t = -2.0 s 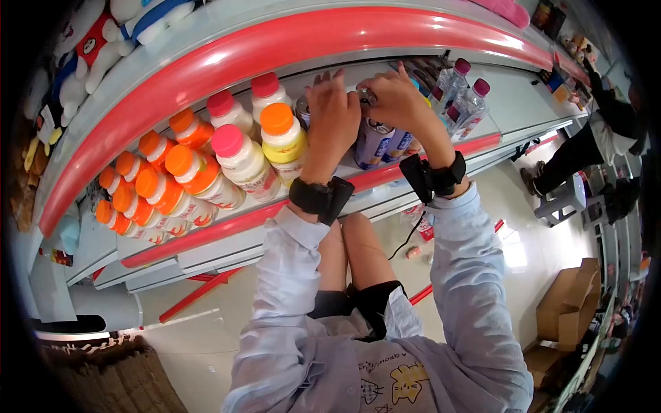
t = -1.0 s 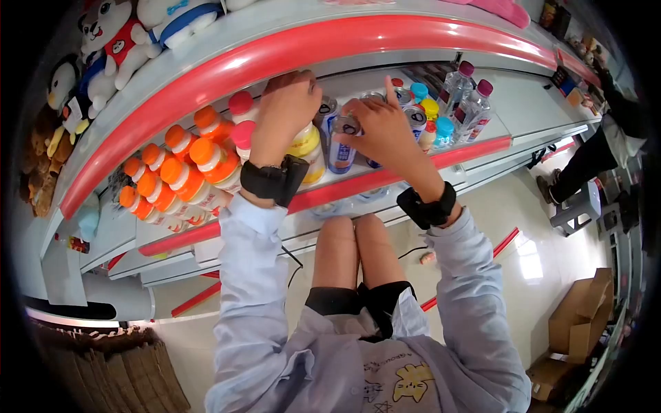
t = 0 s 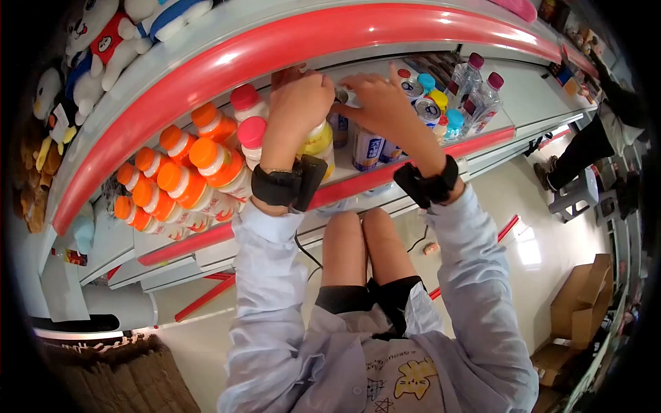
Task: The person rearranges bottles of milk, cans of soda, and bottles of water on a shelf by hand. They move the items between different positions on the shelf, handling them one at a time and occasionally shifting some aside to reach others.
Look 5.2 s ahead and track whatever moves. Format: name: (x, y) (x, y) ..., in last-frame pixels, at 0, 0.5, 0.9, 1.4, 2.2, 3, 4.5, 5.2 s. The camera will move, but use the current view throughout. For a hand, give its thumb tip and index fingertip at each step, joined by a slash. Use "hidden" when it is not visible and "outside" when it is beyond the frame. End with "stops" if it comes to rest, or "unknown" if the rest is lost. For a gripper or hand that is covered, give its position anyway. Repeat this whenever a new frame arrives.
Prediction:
lavender drink can: (339, 120) (352, 114) (353, 116) (370, 102) hidden hidden hidden hidden
yellow milk bottle with orange cap: (320, 148) (320, 148) (320, 148) (314, 142) (334, 139) stops
white milk bottle with pink cap: (300, 95) (300, 95) (300, 95) (300, 95) (300, 95) (309, 98) (315, 90) (315, 90)
white milk bottle with pink cap: (254, 145) (254, 145) (254, 145) (254, 145) (254, 145) (254, 145) (254, 145) (295, 157)
left hand: (329, 77)/(314, 84) (325, 75)/(322, 76) (327, 77)/(322, 72) (287, 74)/(269, 66) (285, 80)/(272, 74) (280, 85)/(280, 83) (341, 79)/(333, 69) (292, 112)/(280, 113)
right hand: (338, 108)/(345, 86) (354, 104)/(359, 88) (346, 113)/(352, 90) (296, 133)/(309, 94) (319, 114)/(326, 79) (304, 82)/(304, 58) (358, 100)/(358, 84) (359, 102)/(358, 86)

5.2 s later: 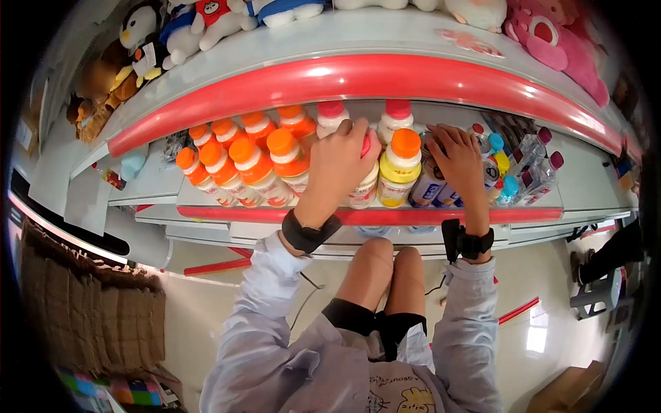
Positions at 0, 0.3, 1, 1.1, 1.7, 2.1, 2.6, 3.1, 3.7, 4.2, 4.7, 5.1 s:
white milk bottle with pink cap: (332, 119) (332, 119) (361, 117) (364, 117) (357, 121) stops
orange and white milk bottle: (291, 163) (291, 163) (297, 170) (298, 171) (301, 175) (323, 179) (317, 172) stops
orange and white milk bottle: (297, 123) (297, 123) (297, 123) (297, 123) (297, 123) (297, 123) (302, 126) (323, 127) (317, 124) stops
orange and white milk bottle: (259, 172) (259, 172) (259, 172) (259, 172) (259, 172) (259, 172) (259, 172) (259, 172) (266, 177) (276, 171) stops
orange and white milk bottle: (260, 129) (260, 129) (260, 129) (260, 129) (260, 129) (260, 129) (260, 129) (260, 129) (260, 129) (261, 129) (283, 129) (279, 125)
left hand: (371, 135)/(361, 132) (373, 135)/(357, 135) (373, 118)/(352, 95) (376, 117)/(355, 94) (302, 137)/(287, 130) (327, 139)/(311, 138) (301, 109)/(292, 95) (334, 115)/(318, 94) (261, 144)/(247, 134) (257, 115)/(243, 105) (288, 119)/(279, 103) (238, 125)/(226, 114)

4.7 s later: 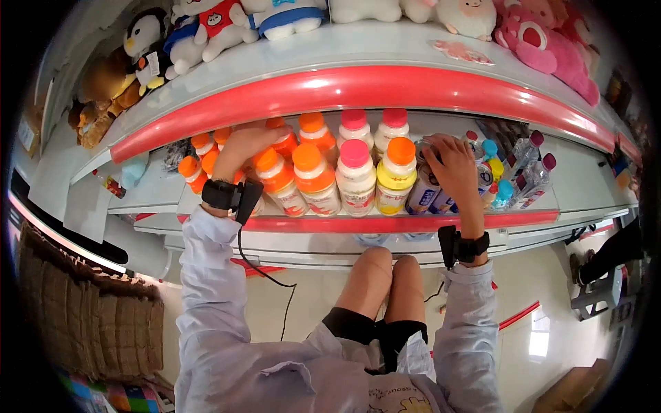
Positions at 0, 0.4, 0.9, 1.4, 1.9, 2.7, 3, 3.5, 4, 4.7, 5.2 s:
orange and white milk bottle: (212, 164) (239, 191) (246, 186) stops
orange and white milk bottle: (223, 137) (223, 137) (223, 137) (223, 137) (241, 143) (247, 140) stops
orange and white milk bottle: (194, 176) (194, 176) (194, 176) (194, 176) (194, 176) (211, 186) (223, 186) stops
orange and white milk bottle: (205, 146) (205, 146) (205, 146) (205, 146) (205, 146) (205, 146) (205, 146) (214, 147) (222, 147) (219, 142) (217, 139)
left hand: (288, 129)/(279, 114) (240, 135)/(229, 124) (237, 156)/(226, 146) (223, 141)/(215, 141) (244, 134)/(240, 121) (199, 157)/(193, 160) (212, 155)/(203, 156) (202, 140)/(206, 137) (211, 134)/(216, 130) (224, 137)/(220, 128) (222, 139)/(218, 123)
right hand: (428, 151)/(433, 141) (427, 151)/(432, 141) (378, 144)/(377, 127) (278, 180)/(260, 159) (279, 180)/(260, 157) (282, 184)/(262, 158) (283, 185)/(264, 156) (283, 185)/(263, 158) (282, 184)/(263, 156) (393, 179)/(390, 146) (463, 206)/(474, 180)

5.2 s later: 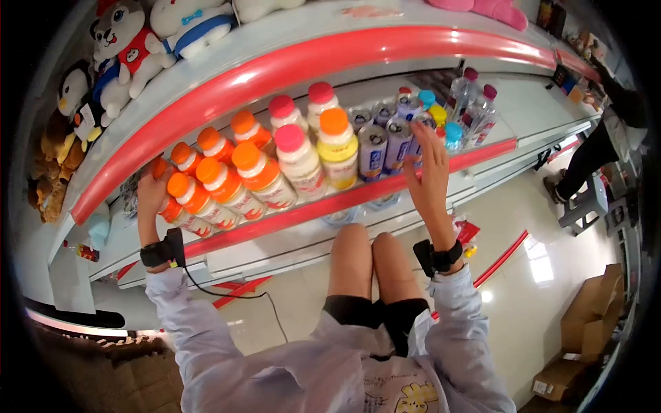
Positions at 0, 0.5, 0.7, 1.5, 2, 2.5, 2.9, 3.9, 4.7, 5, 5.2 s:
orange and white milk bottle: (183, 217) (183, 217) (183, 217) (173, 210) (173, 211) (167, 214) (159, 212) (174, 210) (181, 213) (181, 213) (174, 210)
left hand: (168, 168)/(160, 153) (165, 176)/(155, 159) (164, 175)/(155, 160) (165, 192)/(148, 193) (174, 204)/(159, 204) (167, 206)/(153, 210) (158, 205)/(145, 209) (158, 206)/(143, 203) (164, 168)/(155, 157) (163, 177)/(148, 169) (167, 196)/(154, 194)
right hand: (412, 157)/(415, 128) (471, 150)/(487, 127) (482, 144)/(500, 127) (386, 182)/(402, 150) (348, 160)/(346, 125) (336, 147)/(326, 120) stops

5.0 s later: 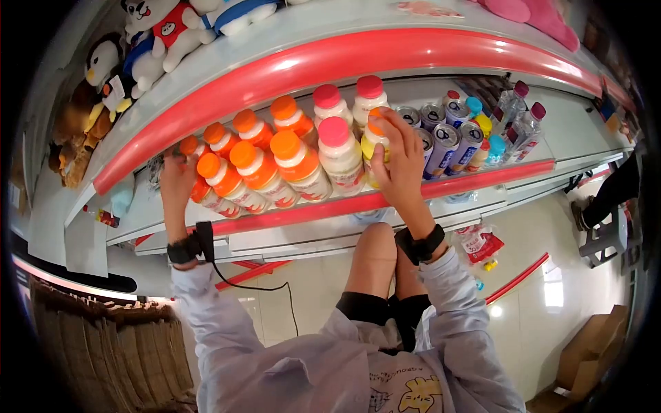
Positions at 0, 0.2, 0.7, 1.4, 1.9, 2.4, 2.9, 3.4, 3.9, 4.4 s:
orange and white milk bottle: (212, 197) (202, 191) (184, 175) (182, 167) (178, 173) (180, 165) stops
orange and white milk bottle: (194, 149) (194, 149) (194, 149) (194, 149) (194, 149) (198, 153) (187, 199) stops
left hand: (193, 155)/(178, 145) (196, 175)/(183, 172) (172, 159)/(166, 159) (194, 179)/(166, 182) (198, 183)/(171, 183) (229, 178)/(207, 165) (203, 209)/(192, 195) (189, 216)/(186, 199) (189, 196)/(187, 186) (193, 204)/(190, 196)

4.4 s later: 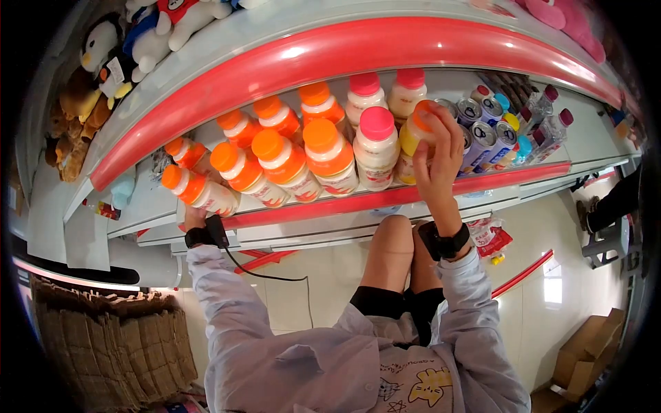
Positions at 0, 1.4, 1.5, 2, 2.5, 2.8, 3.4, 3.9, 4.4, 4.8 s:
orange and white milk bottle: (248, 176) (248, 176) (248, 176) (248, 176) (236, 181) (232, 181) (231, 186) (260, 201) stops
orange and white milk bottle: (240, 129) (240, 129) (240, 129) (240, 129) (240, 129) (240, 129) (240, 129) (239, 129) (231, 135) (223, 143)
left hand: (200, 194)/(196, 185) (232, 198)/(202, 185) (232, 199)/(200, 186) (277, 199)/(230, 193) (271, 186)/(221, 189) (264, 191)/(217, 191) (258, 194)/(214, 196) (235, 128)/(223, 107) (227, 124)/(213, 108) (214, 131)/(203, 116)

